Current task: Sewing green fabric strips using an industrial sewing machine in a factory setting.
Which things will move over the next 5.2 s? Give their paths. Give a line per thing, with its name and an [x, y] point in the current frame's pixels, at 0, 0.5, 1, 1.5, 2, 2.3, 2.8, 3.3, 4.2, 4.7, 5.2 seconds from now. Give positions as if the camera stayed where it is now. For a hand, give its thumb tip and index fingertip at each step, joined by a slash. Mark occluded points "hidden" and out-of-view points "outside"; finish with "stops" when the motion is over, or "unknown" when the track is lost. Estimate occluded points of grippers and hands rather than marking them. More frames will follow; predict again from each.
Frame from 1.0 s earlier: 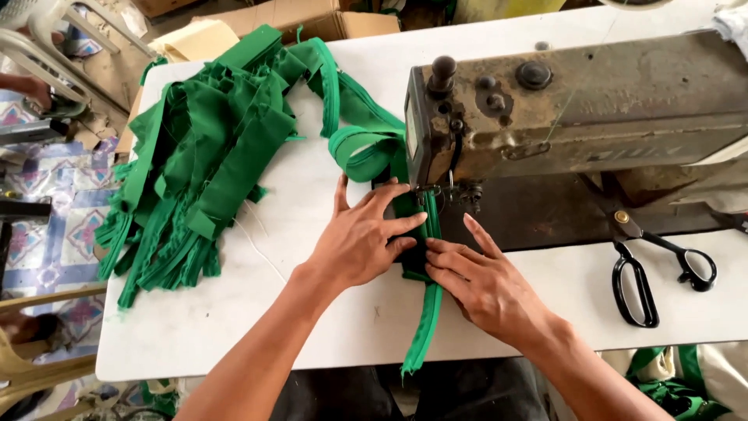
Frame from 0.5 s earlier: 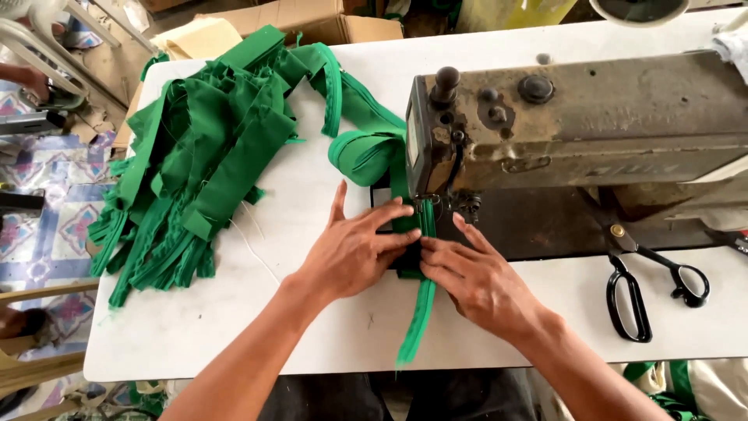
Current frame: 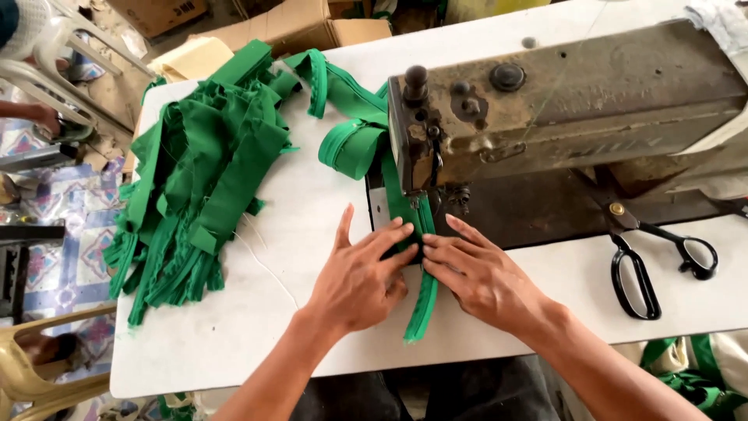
green fabric strip with zipper: [407, 213] [398, 200] [398, 199] [405, 208] [406, 206] [403, 210] [397, 201] [388, 162] [387, 151] [381, 148] [362, 178]
left hand: [400, 276]/[419, 251] [397, 263]/[417, 241] [403, 240]/[408, 236] [401, 242]/[414, 239] [407, 256]/[419, 239] [399, 268]/[415, 239] [397, 263]/[413, 235] [387, 235]/[409, 216] [372, 198]/[395, 178] [377, 192]/[394, 181] [386, 236]/[390, 190]
right hand: [431, 273]/[423, 268] [426, 278]/[429, 272] [430, 282]/[429, 273] [431, 279]/[427, 271] [433, 277]/[437, 273] [450, 276]/[429, 264] [447, 273]/[429, 263] [427, 251]/[432, 245] unknown

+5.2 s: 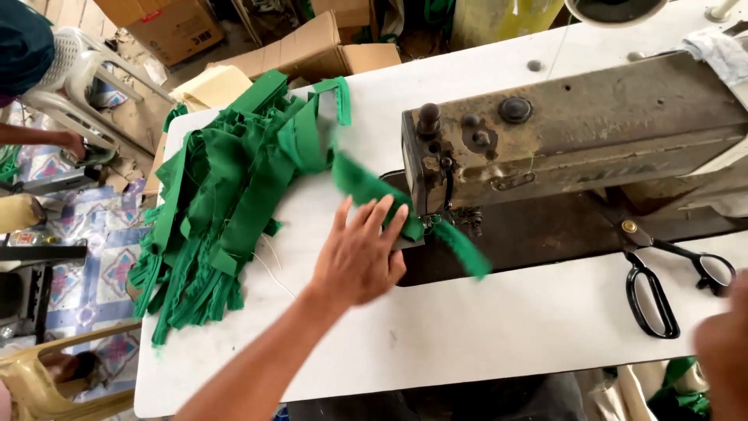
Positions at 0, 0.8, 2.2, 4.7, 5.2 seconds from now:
green fabric strip with zipper: [376, 196] [368, 226] [367, 220] [388, 168] [388, 168]
green fabric strip with zipper: [306, 138] [306, 138] [306, 138] [320, 218] [385, 397]
left hand: [401, 252]/[404, 207] [427, 293]/[425, 241] [426, 277]/[420, 226] [313, 198]/[317, 178] [383, 355]/[402, 349]
right hand: [730, 320]/[725, 285] [700, 242]/outside [665, 243]/[733, 203] unknown

